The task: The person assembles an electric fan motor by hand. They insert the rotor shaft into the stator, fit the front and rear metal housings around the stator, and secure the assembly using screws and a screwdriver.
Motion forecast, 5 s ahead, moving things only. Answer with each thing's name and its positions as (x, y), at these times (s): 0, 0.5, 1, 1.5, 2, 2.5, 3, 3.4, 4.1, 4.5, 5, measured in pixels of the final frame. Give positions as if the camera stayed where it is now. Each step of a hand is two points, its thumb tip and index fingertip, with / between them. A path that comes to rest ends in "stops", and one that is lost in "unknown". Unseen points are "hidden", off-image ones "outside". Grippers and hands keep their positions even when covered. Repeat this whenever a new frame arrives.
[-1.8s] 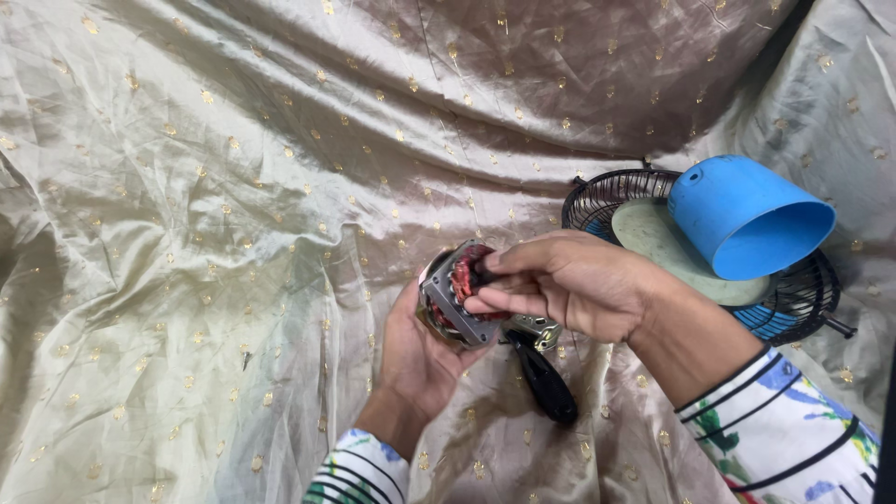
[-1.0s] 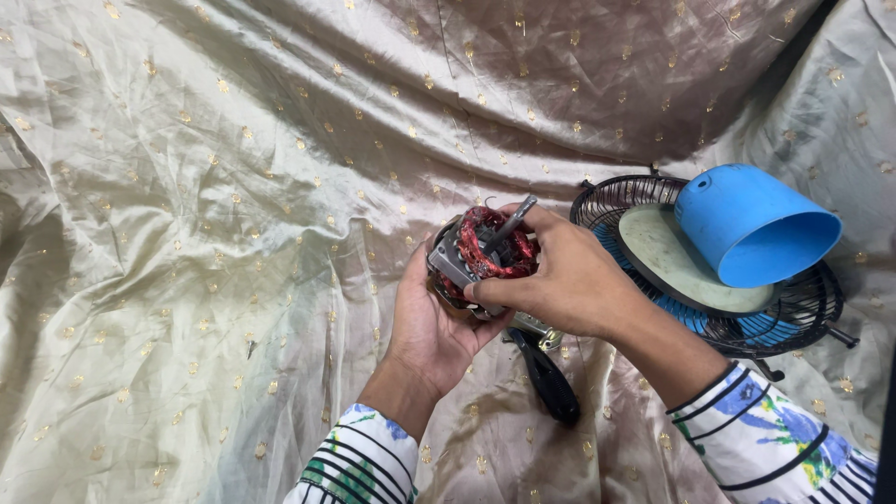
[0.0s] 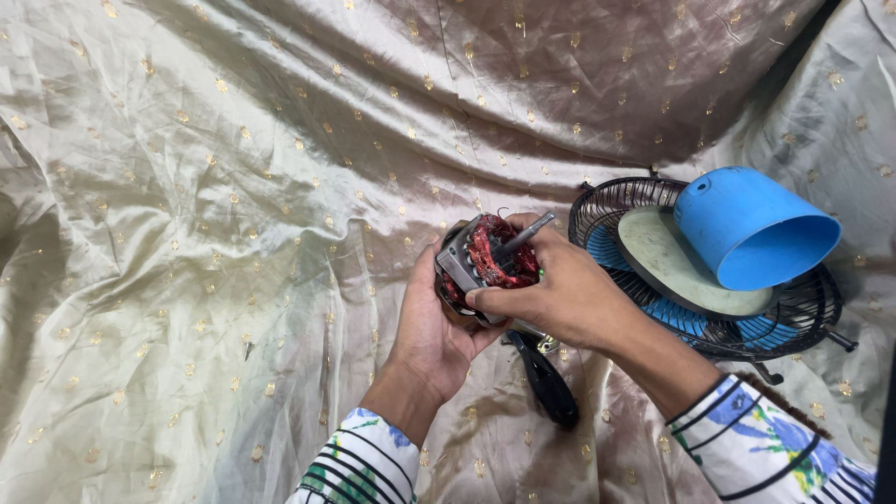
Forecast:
fan motor with red coils and shaft: (482, 267) (481, 256) (486, 271) (478, 298) (467, 328) (461, 340) (460, 339) (454, 332) (425, 325) stops
silver metal motor housing cap: (540, 339) (540, 339) (540, 339) (540, 339) (540, 339) (540, 339) (540, 339) (540, 339) (540, 339) (540, 339) (532, 297)
left hand: (428, 244)/(485, 243) (420, 241)/(475, 223) (432, 252)/(488, 255) (429, 268)/(493, 278) (423, 290)/(481, 317) (423, 306)/(461, 344) (420, 306)/(456, 341) (421, 297)/(446, 321) (422, 306)/(412, 319) (470, 350)/(428, 309) (463, 343)/(417, 312)
right hand: (474, 303)/(497, 237) (463, 304)/(504, 215) (466, 314)/(504, 237) (515, 254)/(489, 286) (497, 292)/(481, 317) (490, 310)/(474, 328) (487, 308)/(473, 324) (489, 306)/(469, 319) (454, 343)/(445, 312) (467, 341)/(452, 335) (529, 318)/(540, 287)

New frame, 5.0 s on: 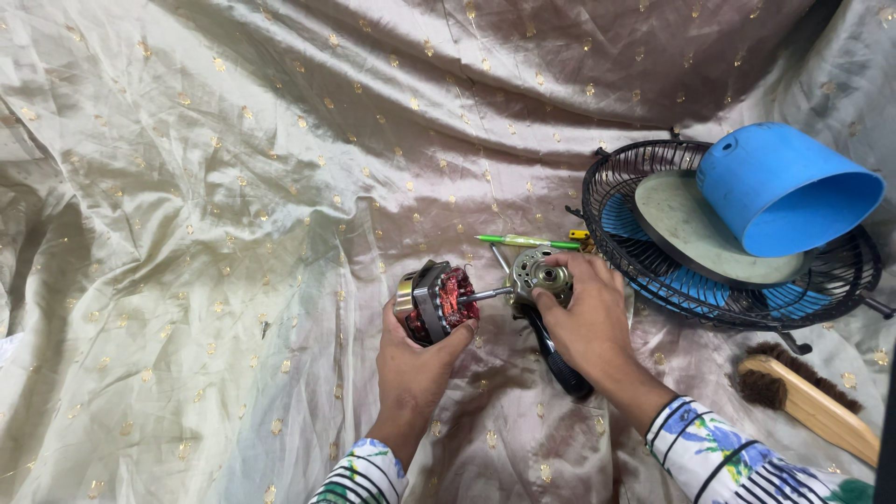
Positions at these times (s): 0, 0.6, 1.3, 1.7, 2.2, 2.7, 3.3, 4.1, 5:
silver metal motor housing cap: (540, 279) (536, 265) (497, 282) (496, 284) (490, 286) (485, 283) (479, 277) (466, 278) (457, 286)
right hand: (540, 296)/(552, 263) (532, 263)/(566, 229) (506, 275)/(516, 246) (499, 278)/(519, 243) (493, 293)/(513, 246) (491, 290)/(508, 240) (480, 297)/(508, 232) (476, 295)/(487, 258) (463, 309)/(476, 274)

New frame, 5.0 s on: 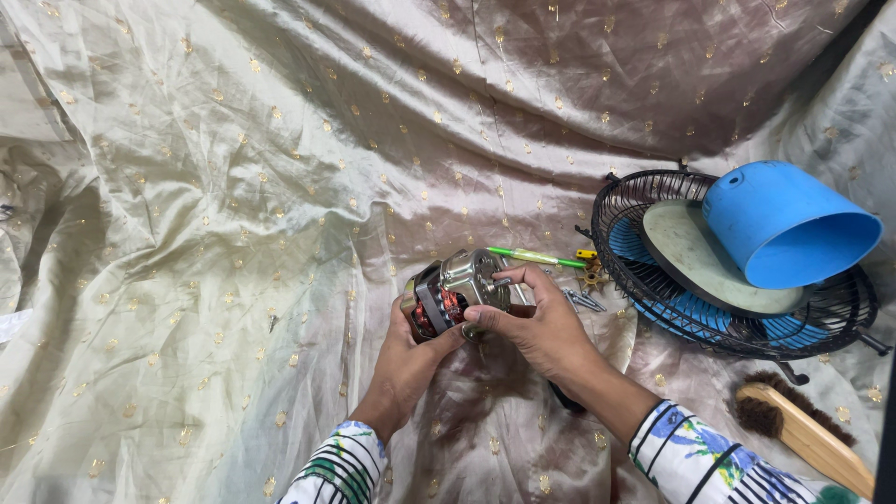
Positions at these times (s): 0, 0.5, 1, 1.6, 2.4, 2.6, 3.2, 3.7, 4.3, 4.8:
fan motor with red coils and shaft: (434, 300) (436, 298) (440, 301) (438, 298) (448, 294) (447, 287) (451, 301) (462, 324) (450, 303) (456, 304)
silver metal motor housing cap: (476, 284) (479, 284) (470, 300) (467, 297) (476, 297) (477, 289) (477, 303) (485, 334) (474, 307) (479, 309)
long silver screw: hidden hidden hidden hidden hidden hidden hidden hidden (565, 302) (531, 276)
left hand: (462, 328)/(432, 294) (450, 331)/(432, 292) (452, 329)/(434, 287) (456, 320)/(427, 290) (487, 315)/(432, 296) (486, 305)/(436, 288) (491, 325)/(436, 300) (497, 364)/(427, 312) (487, 333)/(421, 305) (498, 340)/(416, 293)
right hand: (472, 312)/(486, 279) (467, 317)/(503, 253) (463, 342)/(483, 264) (466, 344)/(486, 266) (480, 355)/(487, 266) (526, 326)/(521, 274) (579, 311)/(572, 285) (562, 312)/(577, 294) (566, 307)/(576, 296) (534, 285)/(536, 273)

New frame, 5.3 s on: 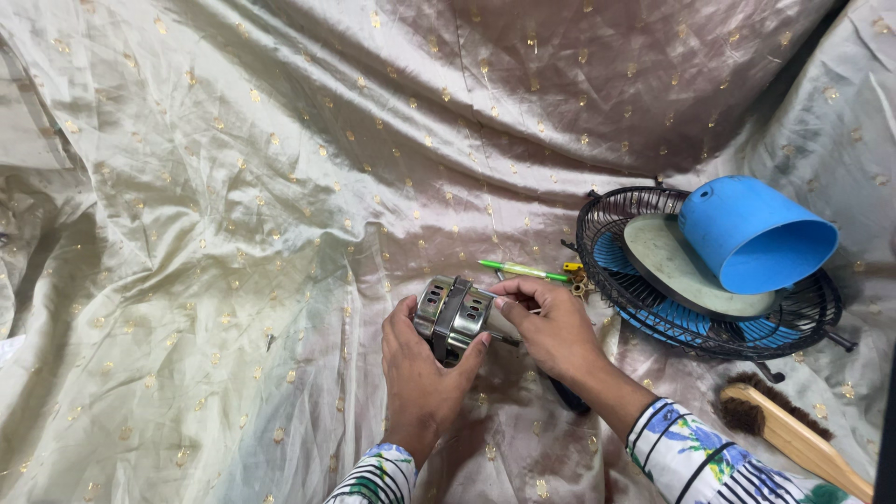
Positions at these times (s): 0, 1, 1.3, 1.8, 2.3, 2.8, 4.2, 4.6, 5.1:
left hand: (484, 339)/(409, 297) (489, 305)/(487, 289) (489, 306)/(487, 293) (484, 306)/(487, 291) stops
right hand: (499, 306)/(490, 294) (507, 290)/(503, 276) (504, 293)/(507, 286) (509, 294)/(506, 294) (508, 298)/(513, 287) (508, 297)/(507, 288) stops

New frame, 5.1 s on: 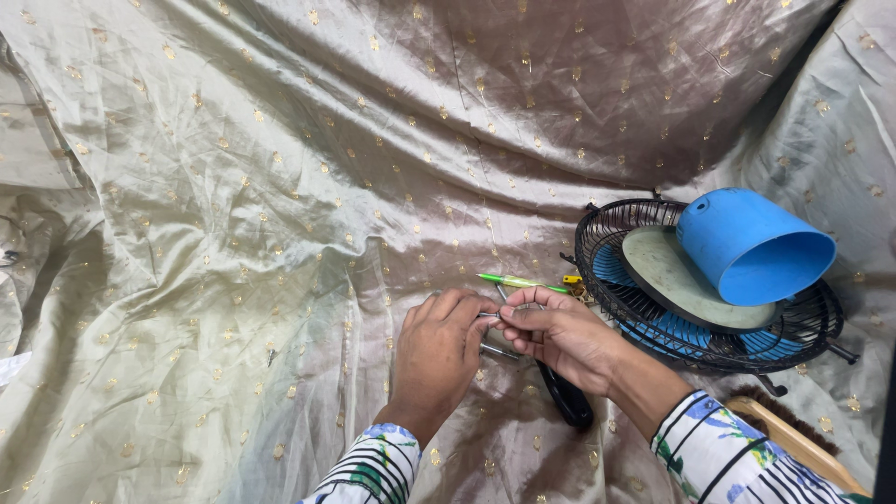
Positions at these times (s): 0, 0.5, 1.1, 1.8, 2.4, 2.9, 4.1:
right hand: (510, 314)/(509, 306) (509, 316)/(507, 305) (511, 322)/(512, 307) (509, 313)/(509, 305) (504, 319)/(500, 321) (504, 320)/(503, 318) (504, 319)/(498, 326)

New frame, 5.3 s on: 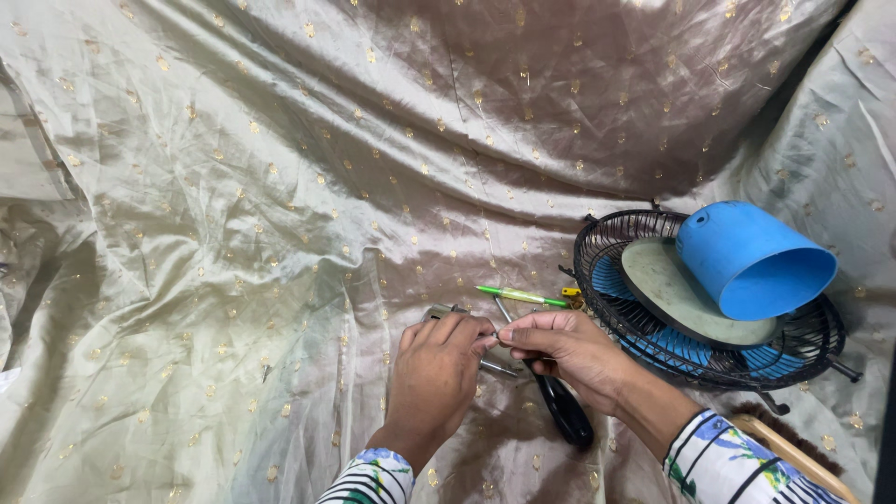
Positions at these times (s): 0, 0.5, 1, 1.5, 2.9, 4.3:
long silver screw: (493, 335) (492, 341) (487, 344) (508, 297) (499, 310) (508, 316)
left hand: (484, 342)/(488, 333) (496, 352)/(490, 333) (494, 351)/(487, 323) (503, 305)/(502, 292) (494, 316)/(494, 308) (499, 306)/(495, 305)
right hand: (508, 334)/(501, 341) (516, 337)/(506, 346) (511, 336)/(504, 347) (521, 297)/(507, 309) (515, 312)/(507, 320) (513, 304)/(502, 314)

